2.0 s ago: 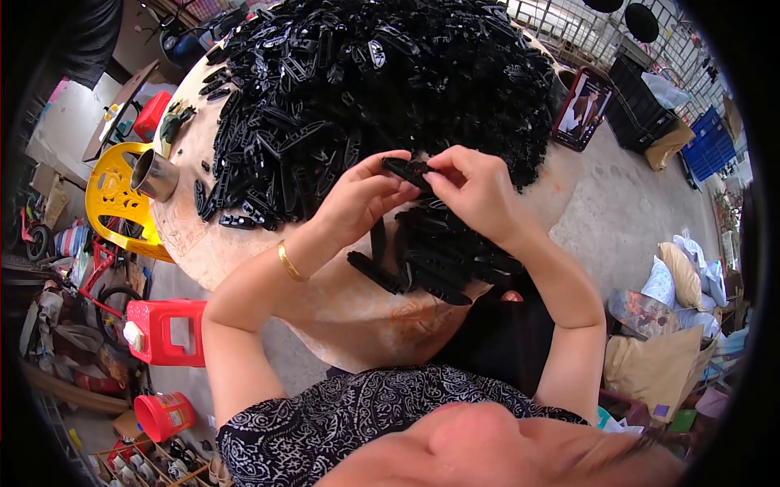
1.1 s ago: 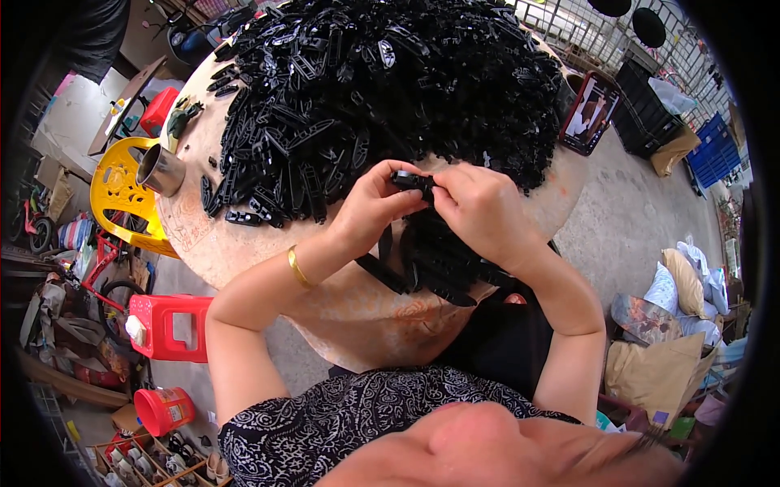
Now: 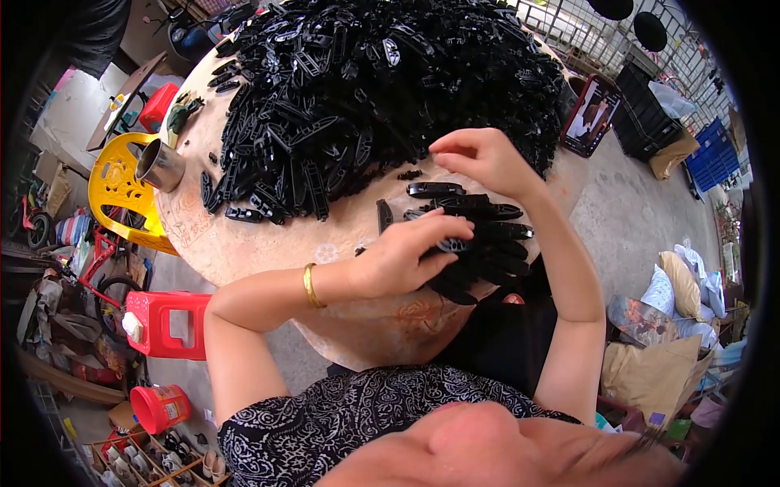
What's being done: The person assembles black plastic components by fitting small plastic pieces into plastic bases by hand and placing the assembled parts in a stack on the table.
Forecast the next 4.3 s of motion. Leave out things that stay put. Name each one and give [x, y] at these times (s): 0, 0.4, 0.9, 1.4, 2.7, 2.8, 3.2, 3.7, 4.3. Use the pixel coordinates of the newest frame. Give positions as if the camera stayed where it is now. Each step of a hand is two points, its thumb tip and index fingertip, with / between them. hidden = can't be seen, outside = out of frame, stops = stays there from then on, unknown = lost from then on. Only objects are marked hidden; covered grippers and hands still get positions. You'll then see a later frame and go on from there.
black plastic base: [363, 147] [365, 147] [418, 170] [422, 189] [450, 226] stops
black plastic base: hidden hidden hidden hidden [404, 144] [393, 143] [420, 174] [421, 178] [416, 199]
small black plastic insert: hidden hidden hidden hidden hidden hidden [458, 155] [436, 180] hidden
left hand: [449, 261]/[466, 231] [366, 164]/[358, 144] [411, 179]/[416, 160] [426, 196]/[430, 180] [391, 156]/[405, 134] [395, 156]/[405, 129] [414, 181]/[424, 155] [421, 190]/[428, 166] [416, 174]/[438, 180]
right hand: [439, 161]/[430, 152] [413, 183]/[412, 172] [447, 169]/[457, 158] [452, 195]/[448, 187] [452, 159]/[455, 157] [455, 162]/[457, 161] [467, 165]/[460, 149] [446, 185]/[449, 178] [452, 196]/[443, 190]

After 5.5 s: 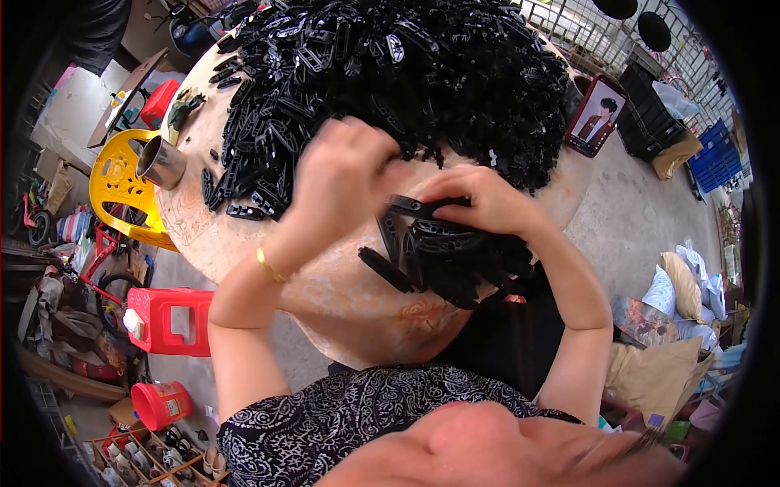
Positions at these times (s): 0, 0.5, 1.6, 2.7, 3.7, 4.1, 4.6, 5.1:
black plastic base: hidden [379, 137] [415, 183] [427, 186] [399, 213] [399, 213] hidden hidden
black plastic base: hidden hidden hidden hidden [363, 162] [416, 176] [424, 182] [420, 200]
stack of assembled black plastic parts: [453, 250] [433, 253] stops
left hand: [399, 180]/[385, 159] [384, 146]/[376, 128] [428, 178]/[419, 163] [429, 192]/[433, 173] [360, 177]/[348, 160] [420, 177]/[412, 166] [421, 179]/[416, 178] [415, 167]/[427, 191]
right hand: [441, 216]/[429, 204] [438, 161]/[446, 150] [444, 182]/[450, 173] [450, 199]/[447, 181] [449, 176]/[449, 173] [449, 175]/[455, 169] [449, 184]/[451, 179] [451, 207]/[440, 200]

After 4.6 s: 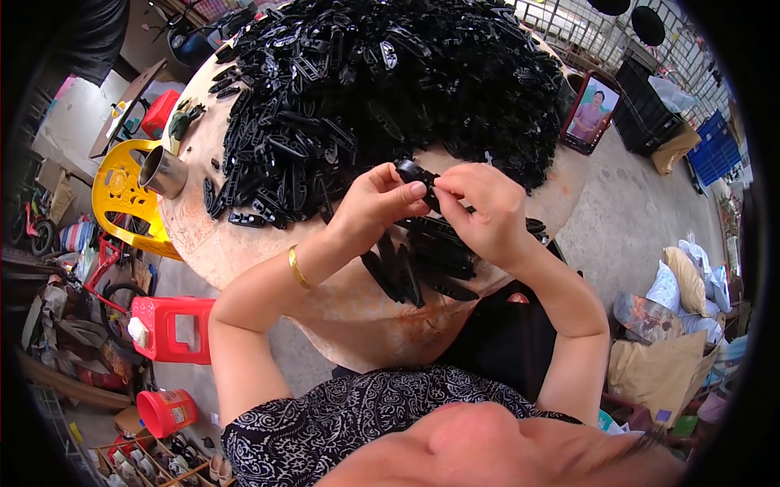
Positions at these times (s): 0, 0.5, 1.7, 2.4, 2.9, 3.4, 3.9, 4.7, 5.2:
black plastic base: [419, 185] [416, 203] hidden hidden hidden hidden hidden hidden hidden
black plastic base: hidden hidden hidden hidden hidden hidden hidden [433, 201] [459, 207]
heap of black plastic parts: [385, 100] [385, 100] [385, 100] [385, 100] [393, 96] [403, 90] [402, 93] [397, 101] [397, 101]
small black plastic insert: hidden hidden hidden hidden hidden hidden hidden [477, 179] [460, 189]
left hand: [416, 182]/[412, 181] [411, 171]/[424, 194] [411, 301]/[417, 230] [494, 352]/[537, 311] [311, 223]/[275, 150] [384, 193]/[355, 126] [416, 166]/[419, 133] [441, 197]/[430, 171] [455, 215]/[456, 191]
right hand: [444, 187]/[445, 181] [447, 209]/[435, 202] [466, 287]/[446, 227] [540, 289]/[543, 287] [510, 199]/[526, 147] [462, 184]/[482, 131] [455, 187]/[452, 160] [488, 180]/[481, 165] [477, 198]/[473, 189]

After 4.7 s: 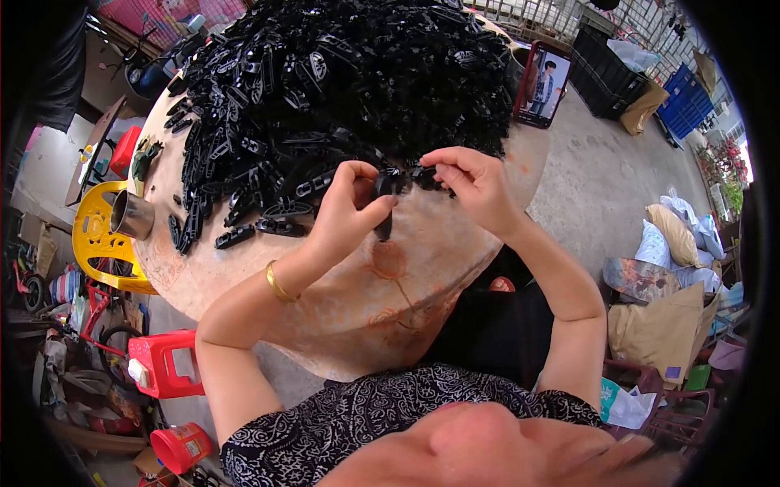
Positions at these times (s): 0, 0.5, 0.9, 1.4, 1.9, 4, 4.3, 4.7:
black plastic base: [384, 205] [407, 207] [396, 201] [404, 210] [437, 272] stops
black plastic base: hidden hidden hidden hidden hidden [395, 213] [403, 225] [409, 257]
small black plastic insert: [425, 174] [407, 188] [410, 197] hidden hidden hidden hidden hidden
left hand: [392, 199]/[378, 174] [406, 215]/[406, 190] [403, 207]/[401, 189] [402, 223]/[398, 198] [343, 198]/[330, 175] [400, 220]/[394, 195] [403, 234]/[399, 211] [351, 178]/[341, 159]
right hand: [437, 173]/[428, 159] [426, 195]/[420, 186] [428, 206]/[421, 197] [422, 225]/[423, 203] [431, 183]/[424, 161] [419, 222]/[411, 203] [423, 225]/[419, 211] [420, 176]/[413, 165]

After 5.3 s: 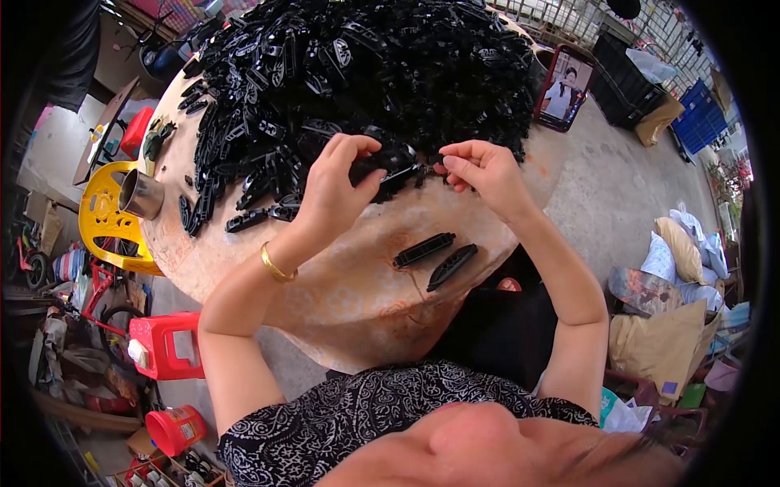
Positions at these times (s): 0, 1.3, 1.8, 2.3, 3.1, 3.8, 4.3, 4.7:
black plastic base: [372, 164] [404, 211] [412, 215] [412, 242] stops
black plastic base: hidden hidden hidden [400, 179] [406, 196] [405, 187] [400, 217] [422, 209]
small black plastic insert: hidden hidden hidden hidden [433, 179] [422, 190] hidden hidden
left hand: [374, 173]/[374, 148] [406, 215]/[420, 199] [408, 231]/[410, 166] [401, 201]/[399, 176] [409, 203]/[400, 183] [403, 181]/[416, 172] [406, 186]/[419, 209] [414, 229]/[426, 193]
right hand: [446, 160]/[439, 153] [421, 217]/[418, 205] [427, 224]/[426, 201] [423, 183]/[434, 168] [444, 187]/[444, 179] [436, 192]/[431, 184] [441, 218]/[421, 208] [435, 218]/[430, 192]

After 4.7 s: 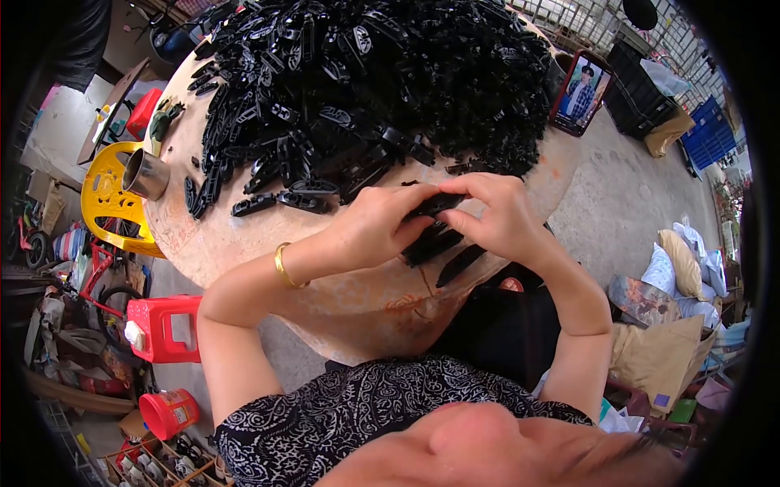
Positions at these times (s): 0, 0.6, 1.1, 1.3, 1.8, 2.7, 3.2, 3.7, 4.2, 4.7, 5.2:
black plastic base: [409, 145] [419, 150] [424, 167] [428, 173] [429, 174] [437, 203] [454, 217] stops
black plastic base: hidden hidden hidden hidden hidden hidden [351, 150] [376, 140] [422, 177] [417, 188] [428, 193]
small black plastic insert: hidden [452, 170] [458, 150] [444, 170] [439, 181] hidden hidden hidden hidden hidden hidden
small black plastic insert: hidden hidden hidden hidden hidden hidden [465, 167] [455, 160] [438, 171] [433, 171] hidden
left hand: [426, 223]/[440, 188] [410, 163]/[420, 135] [412, 173]/[412, 156] [424, 185]/[425, 165] [413, 160]/[430, 150] [426, 223]/[440, 190] [348, 171]/[336, 155] [377, 157]/[373, 128] [424, 189]/[419, 165] [410, 168]/[427, 149] [429, 192]/[439, 187]
right hand: [448, 213]/[445, 187] [462, 177]/[462, 170] [466, 160]/[469, 150] [455, 177]/[457, 169] [453, 184]/[452, 175] [450, 208]/[444, 185] [472, 179]/[473, 169] [454, 168]/[452, 155] [440, 181]/[444, 165] [443, 194]/[437, 180] [445, 199]/[440, 186]

